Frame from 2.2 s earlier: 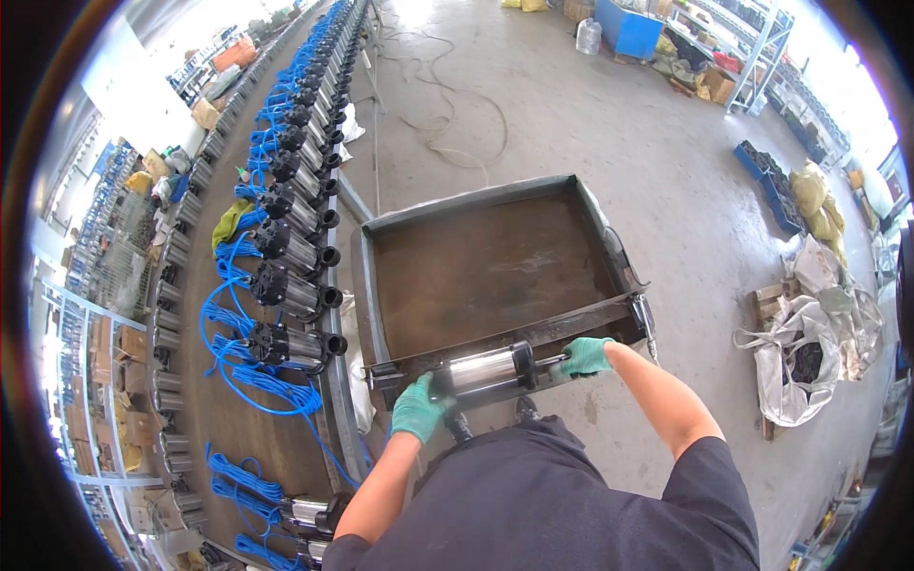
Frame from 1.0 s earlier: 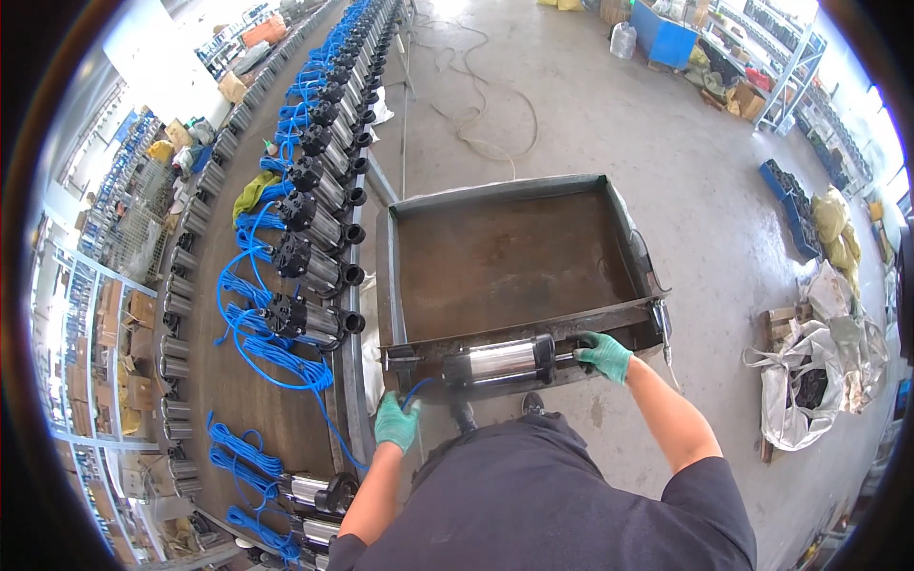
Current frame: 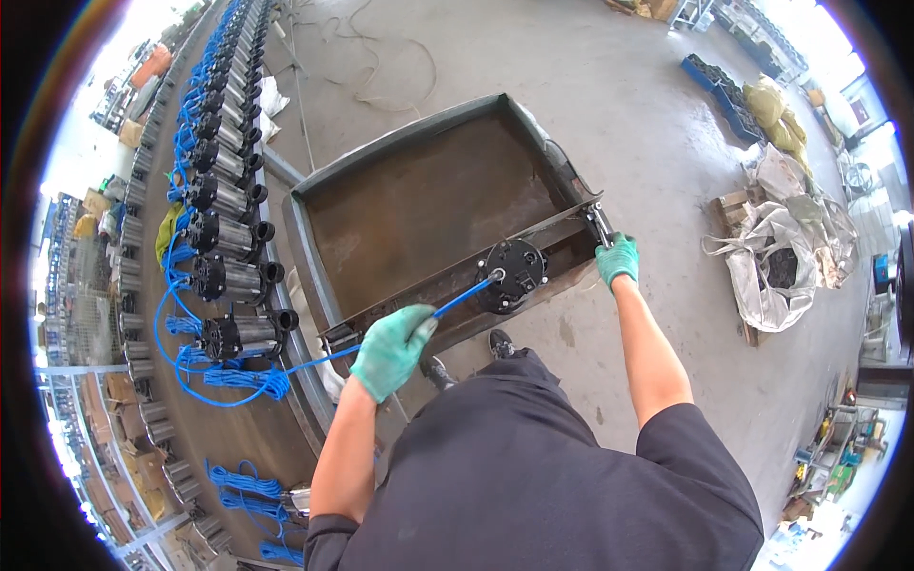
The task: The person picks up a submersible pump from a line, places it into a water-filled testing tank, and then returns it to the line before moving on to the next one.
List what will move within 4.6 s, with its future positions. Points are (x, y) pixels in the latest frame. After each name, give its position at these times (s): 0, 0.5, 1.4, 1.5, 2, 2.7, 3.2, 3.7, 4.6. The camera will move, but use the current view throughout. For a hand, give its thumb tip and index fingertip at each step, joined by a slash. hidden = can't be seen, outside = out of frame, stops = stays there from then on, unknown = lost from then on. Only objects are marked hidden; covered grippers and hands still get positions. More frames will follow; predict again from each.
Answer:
steel and black submersible pump: (511, 276) (513, 276) (429, 319) (433, 315) (511, 281) (437, 319) (444, 308) (416, 336) (292, 443)
bundled blue power cable: (246, 380) (246, 380) (246, 380) (246, 380) (246, 380) (246, 380) (254, 374) (231, 438) (217, 463)
left hand: (433, 324)/(430, 314) (438, 319)/(436, 308) (337, 358)/(348, 365) (327, 358)/(340, 365) (420, 308)/(421, 312) (344, 385)/(348, 388) (293, 373)/(296, 379) (247, 452)/(250, 443) (231, 458)/(237, 464)
right hand: (605, 245)/(614, 235) (547, 262)/(545, 250) (461, 293)/(467, 271) (476, 283)/(480, 265) (539, 267)/(536, 255) (468, 287)/(461, 281) (481, 280)/(470, 262) (464, 315)/(447, 309) (296, 445)/(305, 431)

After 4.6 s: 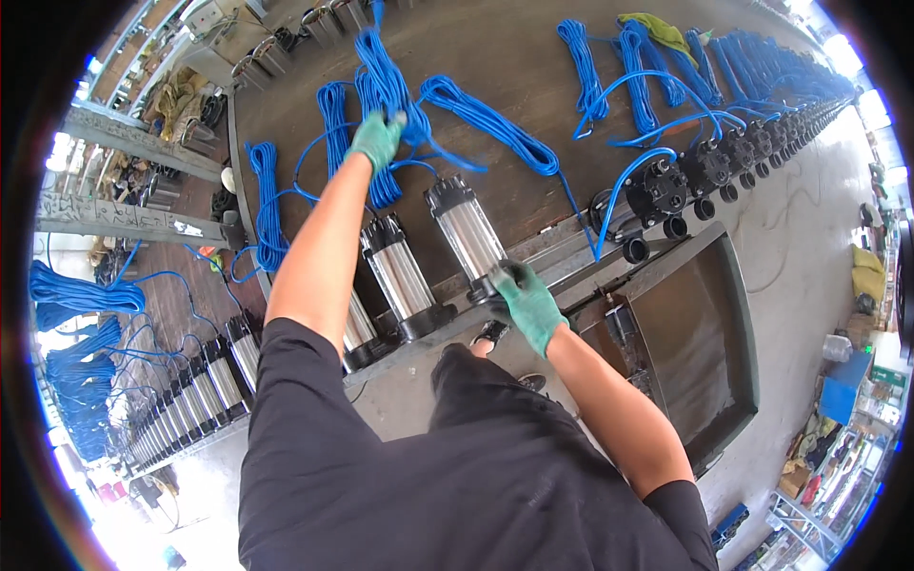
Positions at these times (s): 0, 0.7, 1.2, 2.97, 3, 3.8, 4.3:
steel and black submersible pump: (646, 200) (634, 199) (666, 278) (607, 377) stops
bundled blue power cable: (388, 89) (403, 103) stops
left hand: (407, 117)/(392, 120) (643, 173)/(634, 159) (728, 248)/(695, 287) (598, 382)/(612, 351) (598, 383)/(611, 349) (599, 383)/(604, 353) (596, 381)/(601, 354)
right hand: (494, 271)/(498, 265) (629, 419)/(620, 413) (633, 412)/(627, 402) (650, 493)/(646, 492) (652, 491)/(648, 490) (635, 451)/(639, 445) (649, 452)/(643, 446)

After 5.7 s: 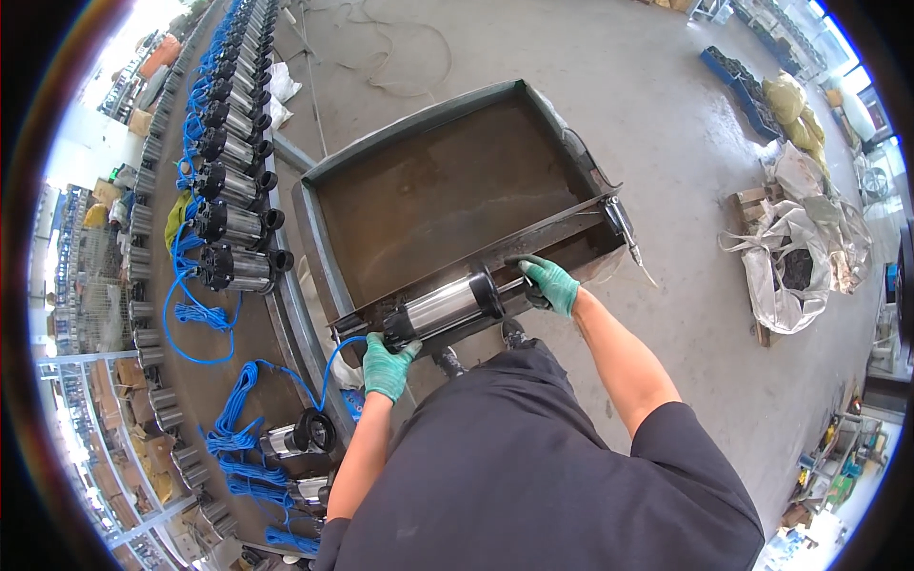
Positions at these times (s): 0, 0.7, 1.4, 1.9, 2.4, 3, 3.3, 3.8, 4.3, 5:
right hand: (524, 254)/(519, 278) (519, 258)/(518, 281) (528, 268)/(520, 276) (529, 267)/(532, 287) (520, 268)/(531, 291) (527, 265)/(536, 290) (521, 266)/(534, 293) (516, 267)/(517, 276) (516, 267)/(531, 287) (515, 274)/(517, 272)

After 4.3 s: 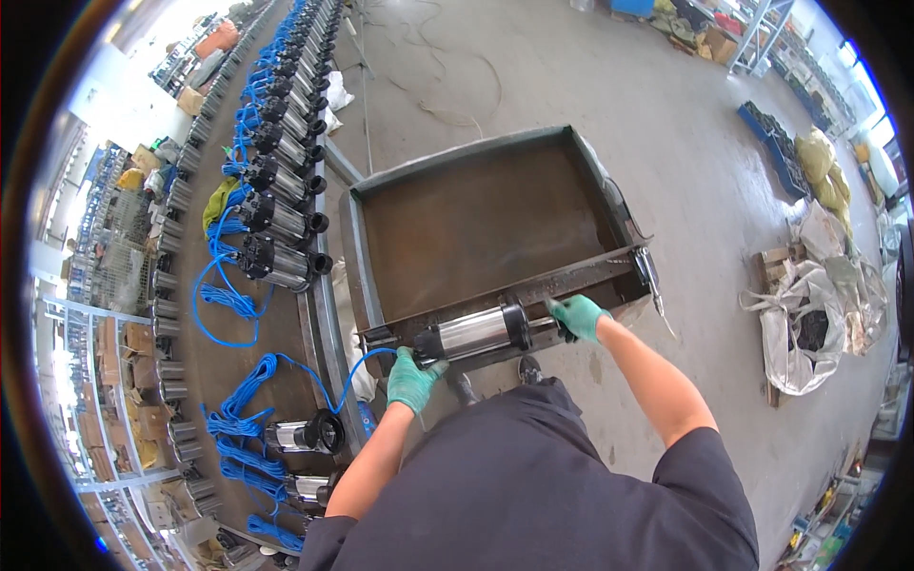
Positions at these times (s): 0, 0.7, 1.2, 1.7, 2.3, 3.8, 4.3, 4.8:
metal pneumatic tool with hose: (648, 274) (648, 274) (648, 274) (648, 274) (648, 274) (582, 335) (581, 336) (640, 302)
right hand: (545, 305)/(557, 325) (544, 310)/(546, 309) (546, 309)/(552, 323) (562, 321)/(553, 300) (553, 327)/(551, 310) (572, 303)/(565, 310) (570, 302)/(566, 310) (628, 283)/(633, 274)

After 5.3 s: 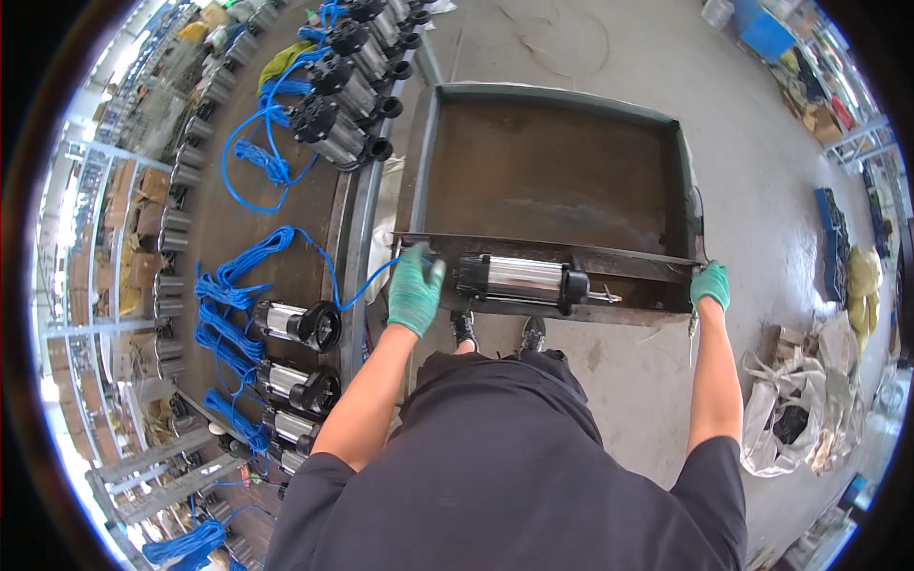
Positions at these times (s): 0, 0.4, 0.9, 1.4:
left hand: (439, 267)/(425, 249) (404, 272)/(399, 261) (404, 259)/(410, 240) (415, 259)/(420, 262)
right hand: (700, 267)/(708, 267) (577, 246)/(583, 236) (573, 250)/(575, 245) (576, 251)/(577, 247)

